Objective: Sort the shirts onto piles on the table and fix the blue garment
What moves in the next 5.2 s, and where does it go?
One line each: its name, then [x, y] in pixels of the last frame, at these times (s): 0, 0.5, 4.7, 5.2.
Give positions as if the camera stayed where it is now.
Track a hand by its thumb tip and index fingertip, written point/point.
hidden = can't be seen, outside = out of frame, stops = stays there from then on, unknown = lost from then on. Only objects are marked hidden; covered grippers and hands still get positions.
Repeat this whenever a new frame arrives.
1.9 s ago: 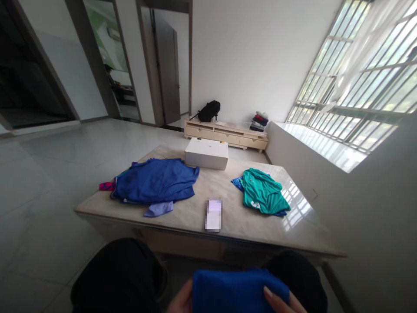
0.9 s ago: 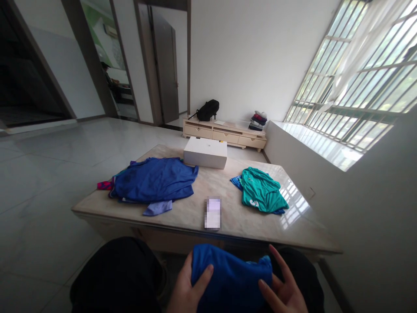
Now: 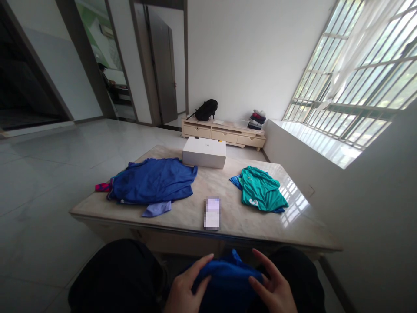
bright blue patterned shirt: [227, 282] [220, 285] [338, 160] [257, 183]
right hand: [252, 276]/[253, 253] [239, 289]/[238, 270] [281, 171]/[282, 169] [258, 202]/[253, 194]

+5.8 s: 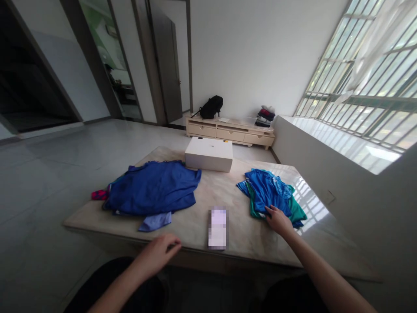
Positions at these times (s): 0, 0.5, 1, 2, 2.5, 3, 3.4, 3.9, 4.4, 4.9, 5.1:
navy jersey with striped collar: [154, 187] [154, 187] [151, 188] outside outside [204, 309] outside [208, 305] [215, 312] [214, 296] [217, 304]
left hand: [179, 242]/[181, 245] [157, 203]/[154, 200] [153, 205]/[149, 205] unknown
right hand: [267, 217]/[265, 208] [269, 223]/[270, 218] [256, 218]/[256, 214] outside/[180, 312] unknown

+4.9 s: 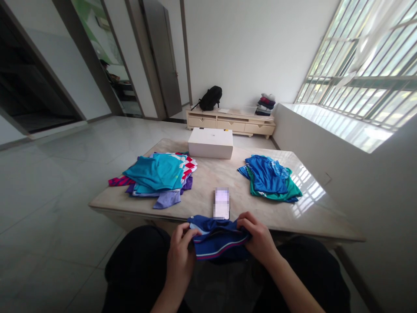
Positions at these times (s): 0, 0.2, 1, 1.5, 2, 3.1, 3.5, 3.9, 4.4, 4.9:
navy jersey with striped collar: [219, 239] [221, 243] [224, 252] [225, 260] [222, 264] [224, 264] [227, 266] [225, 259] [223, 261] [224, 256]
left hand: [194, 242]/[201, 236] [197, 242]/[200, 238] [200, 233]/[199, 228] [197, 229]/[197, 225] [213, 238]/[217, 240] [220, 258]/[212, 254] [225, 263]/[213, 260] [220, 252]/[216, 246] [222, 254]/[218, 244] [212, 245]/[204, 247]
right hand: [246, 234]/[238, 232] [247, 232]/[241, 227] [242, 220]/[241, 219] [233, 236]/[227, 228] [219, 241]/[214, 230] [217, 253]/[219, 240] [220, 251]/[226, 246] [222, 245]/[225, 244] [219, 246]/[217, 246] [230, 232]/[232, 233]

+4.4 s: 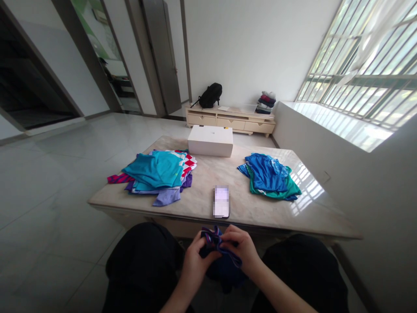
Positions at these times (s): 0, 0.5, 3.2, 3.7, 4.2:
navy jersey with striped collar: [222, 258] [223, 253] [234, 295] [238, 293] [242, 292]
left hand: [221, 252]/[217, 242] [212, 243]/[204, 244] [191, 312]/[180, 304] unknown
right hand: [218, 244]/[217, 243] [229, 229]/[232, 231] unknown

